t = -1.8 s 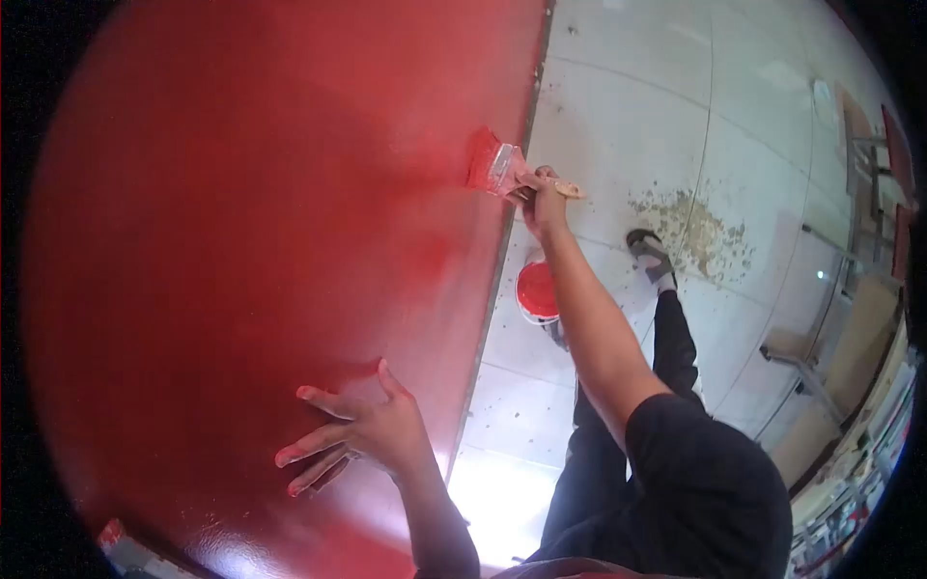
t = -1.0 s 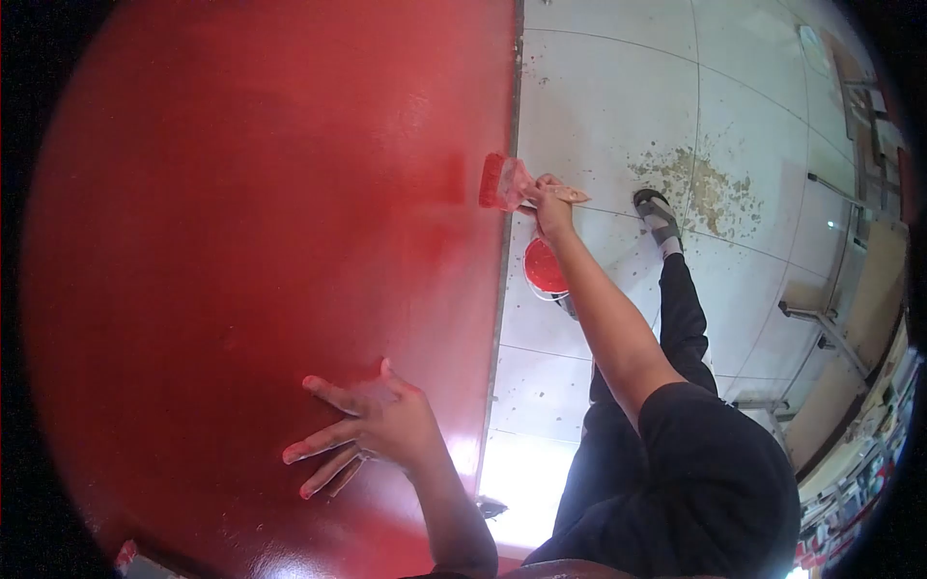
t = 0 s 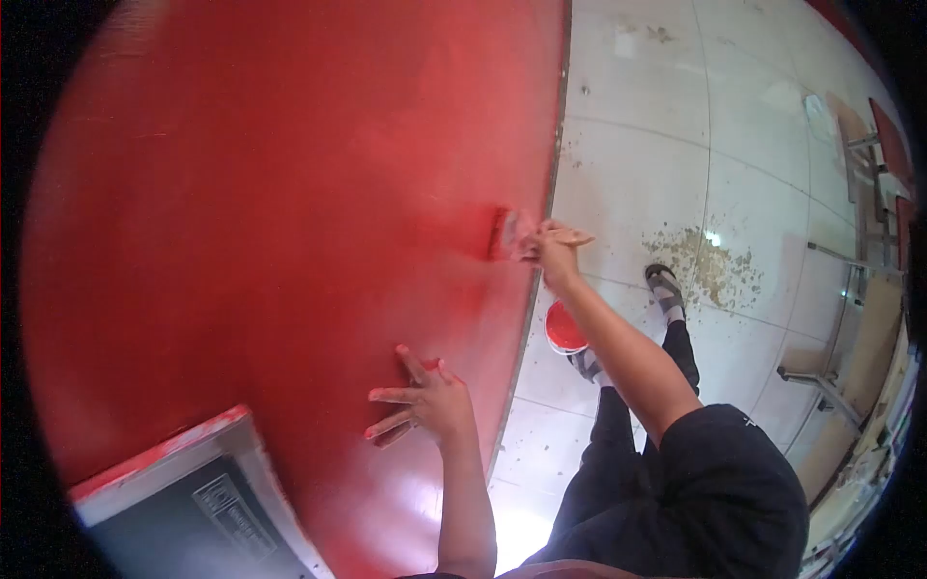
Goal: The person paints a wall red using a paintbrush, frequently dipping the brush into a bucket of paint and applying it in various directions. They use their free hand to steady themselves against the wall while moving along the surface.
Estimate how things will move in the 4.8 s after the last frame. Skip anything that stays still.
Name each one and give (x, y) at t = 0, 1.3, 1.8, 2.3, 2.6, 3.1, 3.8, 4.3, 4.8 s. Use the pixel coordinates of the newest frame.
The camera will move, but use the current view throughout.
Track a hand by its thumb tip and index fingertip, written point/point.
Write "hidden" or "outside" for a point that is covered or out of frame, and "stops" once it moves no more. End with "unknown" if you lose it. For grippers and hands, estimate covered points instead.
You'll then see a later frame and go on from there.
wide paintbrush with wooden handle: (530, 237) (499, 204) (573, 324) (573, 327) (576, 339) (595, 337) hidden (487, 59) hidden
left hand: (439, 361)/(396, 346) (442, 363)/(412, 338) (441, 345)/(398, 337) (448, 337)/(415, 333) (448, 337)/(415, 333) (443, 344)/(406, 336) (473, 429)/(428, 391) (411, 437)/(388, 415) (355, 402)/(352, 376)
right hand: (524, 234)/(539, 232) (508, 203)/(530, 204) (574, 331)/(573, 329) (577, 341)/(575, 338) (577, 350)/(573, 346) (606, 337)/(608, 336) unknown

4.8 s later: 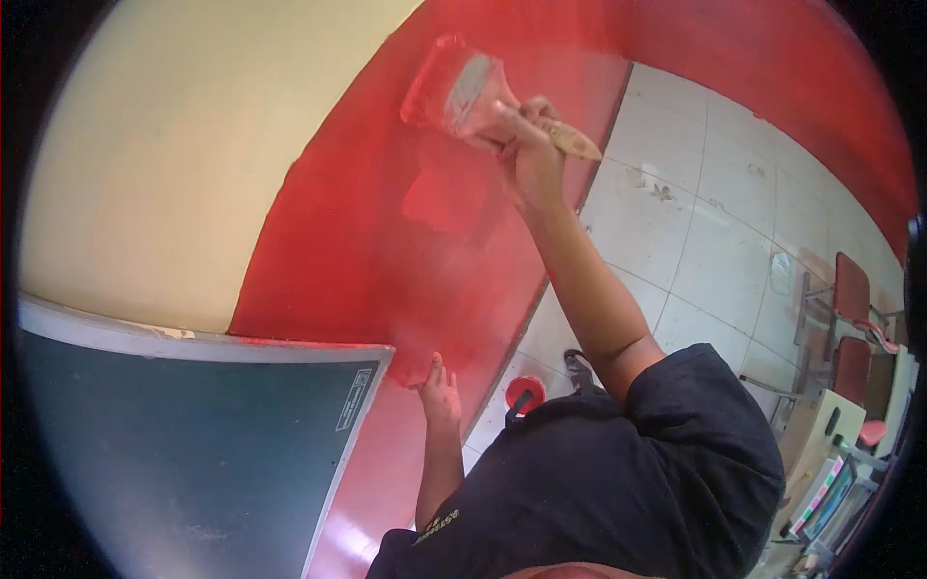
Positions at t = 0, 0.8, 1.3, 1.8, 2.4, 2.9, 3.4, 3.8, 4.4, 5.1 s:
wide paintbrush with wooden handle: (491, 106) (496, 104) (510, 97) (507, 5) (484, 44) (481, 72) (476, 61) (497, 27) (513, 46) outside
left hand: (436, 360)/(422, 357) (398, 338)/(410, 344) (400, 340)/(408, 342) (399, 337)/(409, 350) (399, 337)/(408, 351) unknown
right hand: (505, 112)/(528, 118) (509, 106)/(526, 112) (517, 95)/(537, 98) outside/(537, 4) (497, 42)/(520, 49) (491, 71)/(514, 77) (490, 66)/(515, 71) (513, 27)/(536, 33) (523, 40)/(544, 46) outside

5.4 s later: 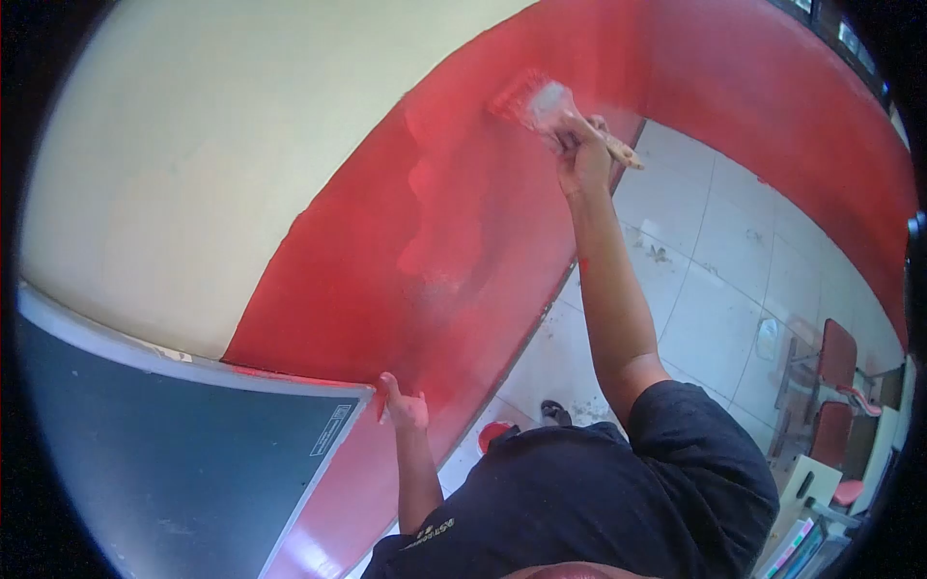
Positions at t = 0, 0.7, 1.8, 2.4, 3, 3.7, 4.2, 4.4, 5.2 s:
wide paintbrush with wooden handle: (559, 114) (527, 190) (552, 265) (554, 270) (530, 306) (530, 290) (455, 218) (445, 182) (453, 209)
left hand: (382, 377)/(388, 385) (381, 375)/(392, 369) (382, 374)/(394, 363) (382, 374)/(393, 364) (383, 375)/(392, 367) (381, 376)/(391, 381) (382, 377)/(388, 390) unknown
right hand: (567, 119)/(585, 123) (537, 193)/(555, 198) (551, 261)/(560, 263) (553, 265)/(559, 262) (529, 299)/(538, 299) (525, 281)/(541, 282) (473, 220)/(502, 233) (465, 186)/(495, 201) (471, 215)/(502, 219)

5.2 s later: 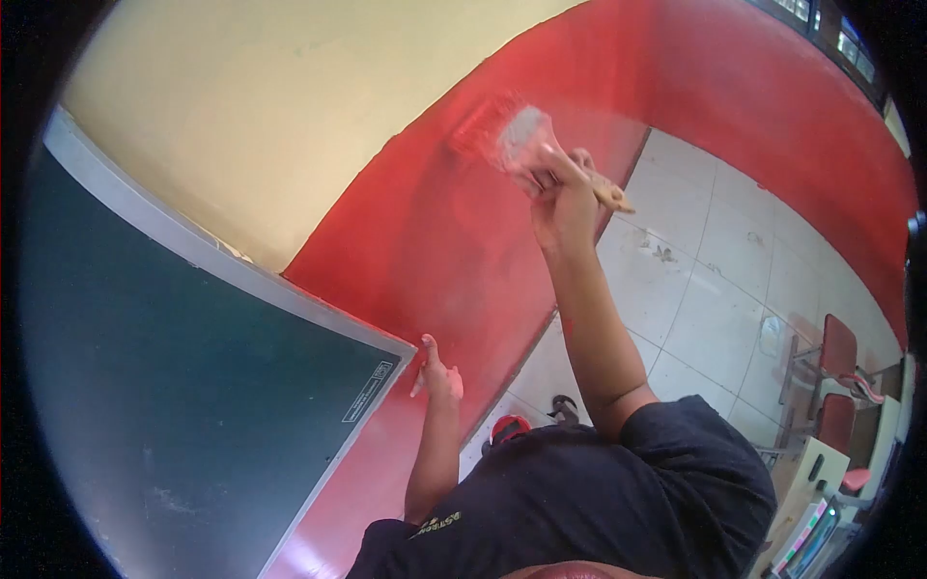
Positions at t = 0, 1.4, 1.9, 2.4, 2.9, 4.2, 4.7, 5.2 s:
wide paintbrush with wooden handle: (533, 149) (492, 182) (501, 153) (519, 197) (507, 230) (506, 263) (488, 213) (495, 192)
right hand: (550, 152)/(572, 161) (506, 183)/(530, 193) (512, 148)/(541, 153) (534, 204)/(554, 208) (508, 224)/(531, 225) (510, 259)/(528, 260) (502, 216)/(522, 219) (514, 201)/(538, 209)

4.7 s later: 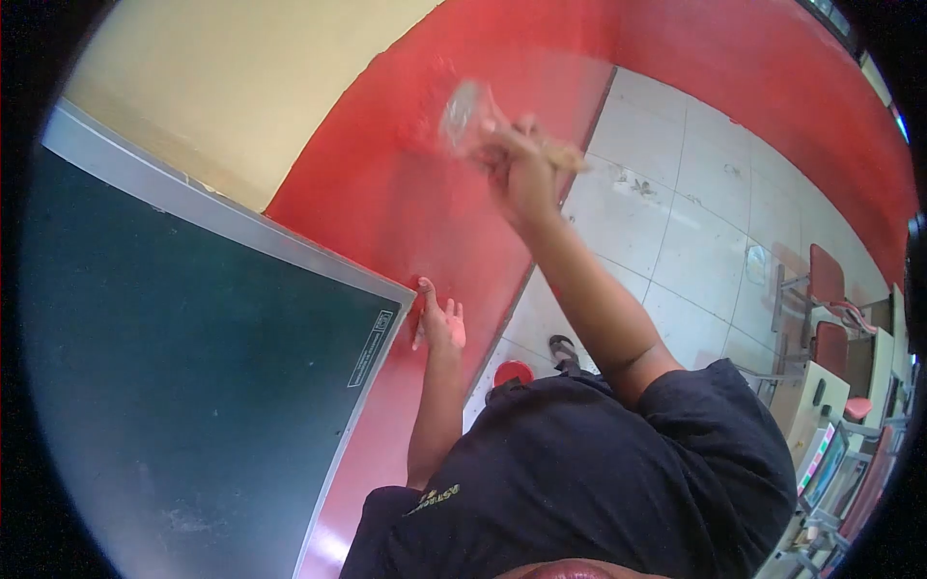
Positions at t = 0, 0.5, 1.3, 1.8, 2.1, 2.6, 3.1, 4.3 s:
wide paintbrush with wooden handle: (484, 127) (496, 97) (523, 200) (542, 143) (544, 204) (566, 271) (552, 150) (447, 138)
left hand: (417, 286)/(421, 308) (416, 284)/(416, 314) (426, 277)/(424, 282) (427, 273)/(421, 282) (433, 268)/(423, 276) (423, 281)/(417, 284) (414, 295)/(420, 309) (430, 304)/(434, 311)
right hand: (500, 129)/(521, 131) (518, 105)/(543, 113) (526, 204)/(540, 209) (545, 151)/(559, 162) (540, 202)/(550, 207) (564, 261)/(560, 264) (563, 153)/(579, 158) (490, 171)/(504, 156)

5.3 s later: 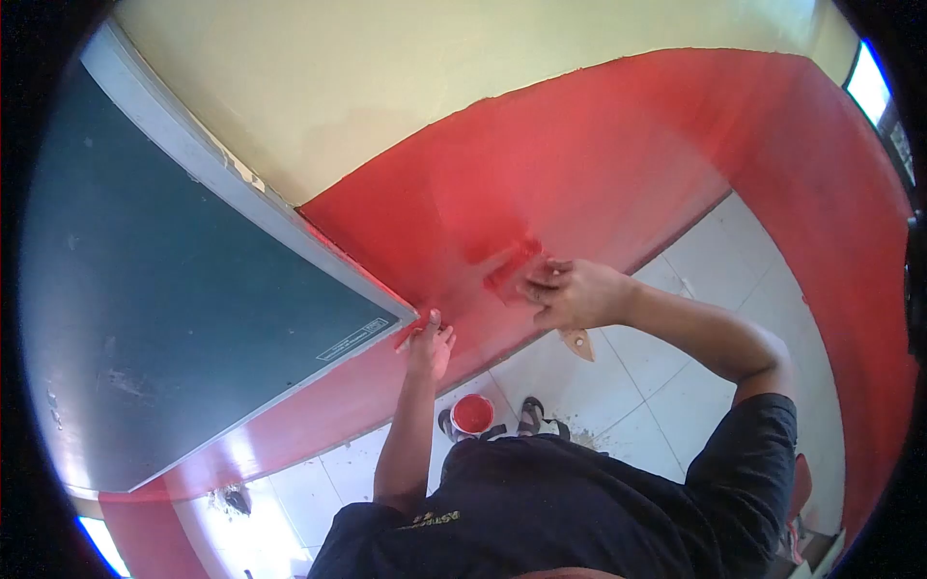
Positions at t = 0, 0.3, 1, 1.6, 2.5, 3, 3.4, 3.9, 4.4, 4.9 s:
wide paintbrush with wooden handle: (539, 289) (529, 221) (535, 233) (535, 202) (482, 251) (464, 245) (462, 284) (452, 272) (429, 278) (499, 336)
left hand: (431, 310)/(426, 317) (434, 312)/(427, 320) (430, 308)/(425, 318) (433, 311)/(423, 321) (433, 308)/(426, 318) (432, 309)/(426, 324) (432, 307)/(429, 322) (431, 310)/(431, 316) (378, 352)/(423, 325) (392, 354)/(417, 332)
right hand: (553, 314)/(562, 310) (554, 271)/(566, 261) (562, 271)/(580, 272) (555, 252)/(573, 240) (515, 298)/(536, 297) (496, 289)/(510, 288) (491, 326)/(498, 314) (485, 318)/(494, 303) (457, 333)/(467, 318) (506, 360)/(514, 360)

